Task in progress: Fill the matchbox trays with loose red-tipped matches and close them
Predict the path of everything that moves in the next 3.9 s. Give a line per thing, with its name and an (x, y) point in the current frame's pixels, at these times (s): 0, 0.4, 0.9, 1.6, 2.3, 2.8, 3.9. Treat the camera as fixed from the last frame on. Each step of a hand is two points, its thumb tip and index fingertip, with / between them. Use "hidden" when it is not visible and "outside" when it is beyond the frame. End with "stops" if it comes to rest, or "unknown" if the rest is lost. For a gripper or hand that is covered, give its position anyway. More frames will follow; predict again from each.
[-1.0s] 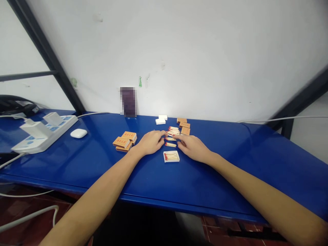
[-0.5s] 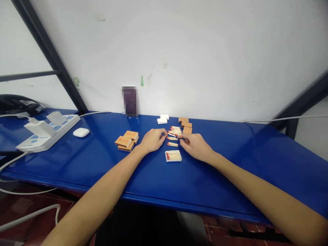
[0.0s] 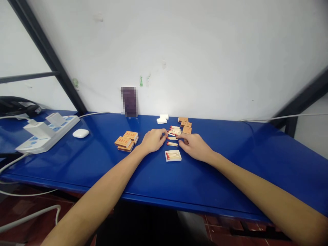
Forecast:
left hand: (165, 136)/(168, 137) (164, 136)/(168, 136) (164, 137)/(167, 137) (171, 141)/(168, 138) stops
right hand: (181, 141)/(176, 139) (180, 142)/(174, 136) (180, 142)/(173, 137) (177, 142)/(173, 138) (174, 144)/(173, 142) (176, 143)/(174, 144) (177, 143)/(175, 144)

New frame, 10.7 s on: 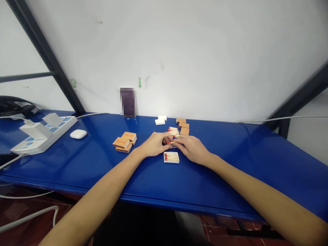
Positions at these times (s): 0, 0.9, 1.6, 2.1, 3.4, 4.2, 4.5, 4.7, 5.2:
bunch of red-tipped matches: (173, 143) (173, 149) (172, 154) (171, 155) (171, 159) (170, 159) (170, 159) (170, 159) hidden
left hand: (172, 147)/(173, 144) (165, 143)/(170, 138) (164, 144)/(169, 142) (164, 144)/(169, 143) (164, 144)/(169, 143) (165, 142)/(169, 143) stops
right hand: (175, 143)/(173, 146) (177, 149)/(177, 153) (175, 155)/(176, 158) (175, 155)/(173, 157) (174, 154)/(175, 158) (177, 160)/(182, 165) (175, 158)/(173, 160) (173, 163)/(168, 161) (172, 166)/(164, 167)

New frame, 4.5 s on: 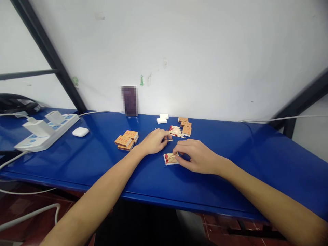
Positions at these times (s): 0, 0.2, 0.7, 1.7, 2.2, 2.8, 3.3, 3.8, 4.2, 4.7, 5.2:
single red-tipped match: (170, 141) (170, 141) (170, 141) (170, 141) (174, 145) (174, 144) (176, 154) hidden hidden hidden hidden
left hand: (166, 141)/(170, 141) (166, 140)/(171, 141) (167, 140)/(171, 141) (166, 140)/(165, 142) (172, 144)/(170, 146) (173, 144)/(170, 146) (168, 134)/(169, 137) (170, 137)/(170, 141) (170, 137)/(169, 142) (174, 142)/(168, 146) (178, 158)/(168, 153)
right hand: (177, 156)/(175, 158) (175, 161)/(170, 160) (173, 165)/(166, 165) (180, 143)/(176, 141) (177, 144)/(178, 146) (177, 145)/(177, 147) (180, 155)/(182, 156) (176, 163)/(175, 157) (177, 161)/(179, 159) (181, 153)/(179, 152) (179, 150)/(181, 152)

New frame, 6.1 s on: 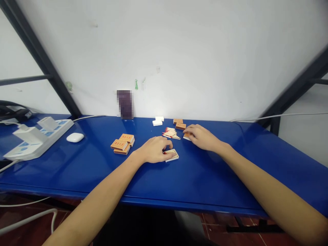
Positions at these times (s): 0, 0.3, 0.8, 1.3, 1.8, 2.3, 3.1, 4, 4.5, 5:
white matchbox tray with matches: (171, 155) (171, 153) (169, 151) (168, 151) (171, 150) (177, 149) hidden hidden hidden hidden
orange matchbox sleeve: (188, 135) (191, 142) (182, 155) (181, 152) (181, 151) (178, 149) (159, 138) (129, 135) stops
left hand: (175, 154)/(170, 152) (174, 148)/(170, 150) (171, 146)/(171, 148) (171, 156)/(173, 150) (172, 155)/(176, 147) (171, 152)/(180, 142) (184, 161)/(182, 163) (176, 143)/(173, 150) (161, 135)/(162, 124) (159, 132)/(160, 127)
right hand: (189, 134)/(182, 133) (193, 146)/(189, 143) (183, 159)/(185, 154) (179, 157)/(182, 152) (180, 156)/(178, 151) (177, 154)/(170, 144) (163, 143)/(162, 141) (163, 126)/(160, 125) (177, 138)/(174, 135) (179, 139)/(178, 139)

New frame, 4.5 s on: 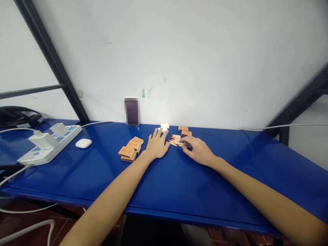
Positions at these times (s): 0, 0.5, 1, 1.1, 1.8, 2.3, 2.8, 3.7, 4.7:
empty white matchbox tray: (162, 131) (165, 135) (188, 167) stops
left hand: (167, 142)/(168, 131) (165, 140)/(166, 134) (188, 164)/(191, 163) (182, 156)/(182, 153) (169, 141)/(162, 145) (168, 145)/(162, 148) (170, 149)/(174, 142) (169, 149)/(173, 146) (169, 148)/(172, 144)
right hand: (184, 146)/(180, 143) (185, 147)/(184, 146) (186, 149)/(185, 150) (186, 149)/(184, 148) (186, 149)/(184, 148) (186, 149)/(183, 147) (186, 149)/(183, 148) (184, 152)/(183, 154) (184, 152)/(184, 154)

